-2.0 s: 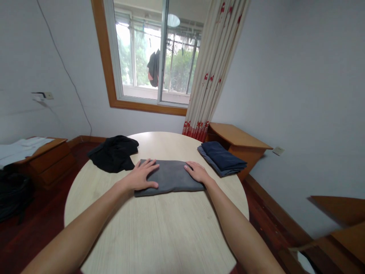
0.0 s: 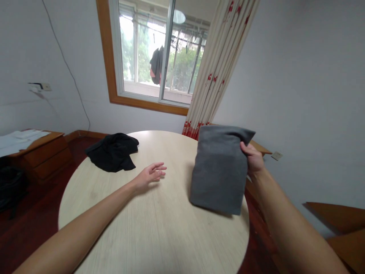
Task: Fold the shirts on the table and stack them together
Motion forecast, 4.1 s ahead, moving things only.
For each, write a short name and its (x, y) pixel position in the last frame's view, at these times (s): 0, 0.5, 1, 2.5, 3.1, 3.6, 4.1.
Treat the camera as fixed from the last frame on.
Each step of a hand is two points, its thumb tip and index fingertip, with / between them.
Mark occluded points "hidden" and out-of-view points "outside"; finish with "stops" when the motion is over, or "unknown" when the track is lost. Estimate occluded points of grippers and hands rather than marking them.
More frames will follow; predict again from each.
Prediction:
folded gray shirt: hidden hidden (221, 155) (227, 159) stops
black polo shirt: (113, 151) (113, 151) (113, 151) (164, 166) (163, 162) (159, 165) (155, 165)
left hand: (163, 170)/(164, 164) (166, 178)/(168, 175) (167, 177)/(167, 177) (162, 184)/(165, 179) (129, 162)/(137, 160) (135, 157)/(136, 154) (142, 167)/(145, 160)

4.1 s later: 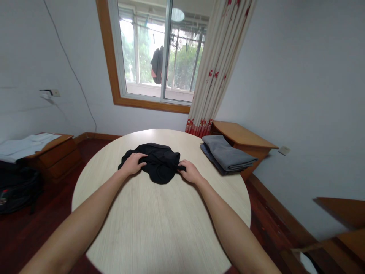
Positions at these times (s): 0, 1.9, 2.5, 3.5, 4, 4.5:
black polo shirt: (158, 161) (157, 155) (153, 161) (159, 171) (150, 173) (159, 172)
left hand: (145, 163)/(148, 157) (139, 148)/(134, 138) (154, 180)/(154, 167) (153, 175)/(163, 171) unknown
right hand: (178, 170)/(176, 170) (202, 150)/(203, 146) (188, 164)/(188, 167) (174, 179)/(165, 172) (174, 178)/(165, 171) (210, 154)/(202, 151)

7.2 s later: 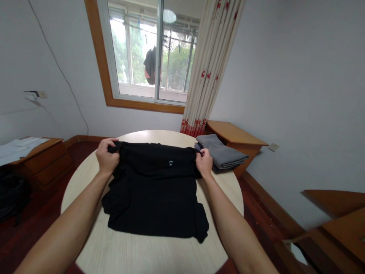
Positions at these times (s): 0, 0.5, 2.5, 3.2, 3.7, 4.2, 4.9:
black polo shirt: (158, 190) (157, 195) (161, 173) (158, 172) (156, 171) (154, 191) (154, 197)
left hand: (119, 146)/(113, 147) (136, 155)/(129, 167) (140, 138)/(139, 133) (125, 192)/(127, 179) (103, 167)/(102, 165) (85, 199)/(93, 185) (147, 174)/(145, 166)
right hand: (197, 154)/(198, 153) (191, 158)/(194, 159) unknown

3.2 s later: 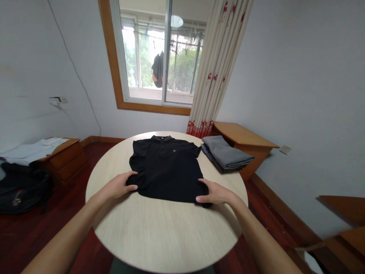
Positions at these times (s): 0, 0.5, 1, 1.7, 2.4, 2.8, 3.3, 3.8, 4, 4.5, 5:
black polo shirt: (167, 170) (165, 168) (164, 186) (163, 193) (168, 196) (167, 185) (160, 181) (162, 181) (161, 179) (162, 179) (164, 184)
left hand: (138, 186)/(139, 175) (121, 162)/(119, 161) (107, 189)/(112, 178) (156, 172)/(154, 164) (146, 174)/(143, 167) (167, 161)/(165, 157) (135, 147)/(130, 145) (153, 147)/(151, 145) (152, 146)/(148, 143) (147, 144)/(142, 141) (153, 148)/(151, 145)
right hand: (197, 200)/(198, 179) (206, 173)/(200, 168) (218, 192)/(212, 182) (170, 170)/(174, 163) (194, 175)/(198, 169) (167, 160)/(169, 156) (173, 152)/(177, 148) (173, 152)/(177, 148) (171, 150)/(175, 147) (181, 144)/(187, 142) (184, 149)/(191, 146)

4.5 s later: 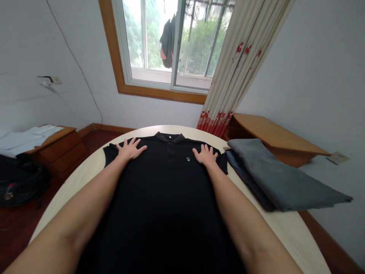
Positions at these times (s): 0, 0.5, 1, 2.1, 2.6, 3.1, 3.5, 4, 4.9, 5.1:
black polo shirt: (165, 199) (168, 209) (166, 207) (165, 217) (161, 210) stops
left hand: (147, 145)/(140, 139) (154, 154)/(152, 148) (162, 157)/(160, 148) (148, 160)/(143, 152) (128, 154)/(118, 153) (132, 152)/(132, 137) (146, 155)/(139, 152) (147, 146)/(149, 141) (155, 147)/(148, 140) (158, 150)/(150, 142)
right hand: (194, 148)/(203, 144) (200, 156)/(209, 151) (180, 153)/(186, 148) (197, 162)/(200, 157) (195, 162)/(193, 162) (196, 164)/(194, 164) stops

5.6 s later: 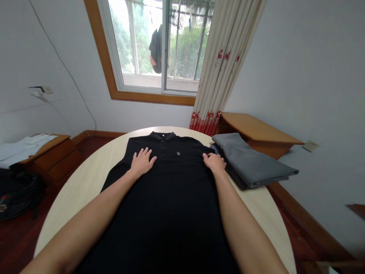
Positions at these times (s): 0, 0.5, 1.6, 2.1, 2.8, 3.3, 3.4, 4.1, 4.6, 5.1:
left hand: (155, 157)/(152, 150) (157, 158)/(157, 154) (154, 157)/(156, 155) (154, 156)/(156, 155) (155, 156)/(157, 154) (156, 156)/(158, 153) (156, 156)/(158, 153) (147, 148)/(141, 143) (151, 147)/(147, 142) (155, 177)/(153, 165)
right hand: (204, 153)/(207, 155) (200, 156)/(204, 152) (189, 160)/(195, 157) (204, 164)/(200, 157) (186, 143)/(189, 146) (192, 140)/(193, 141) (191, 140)/(193, 139) unknown

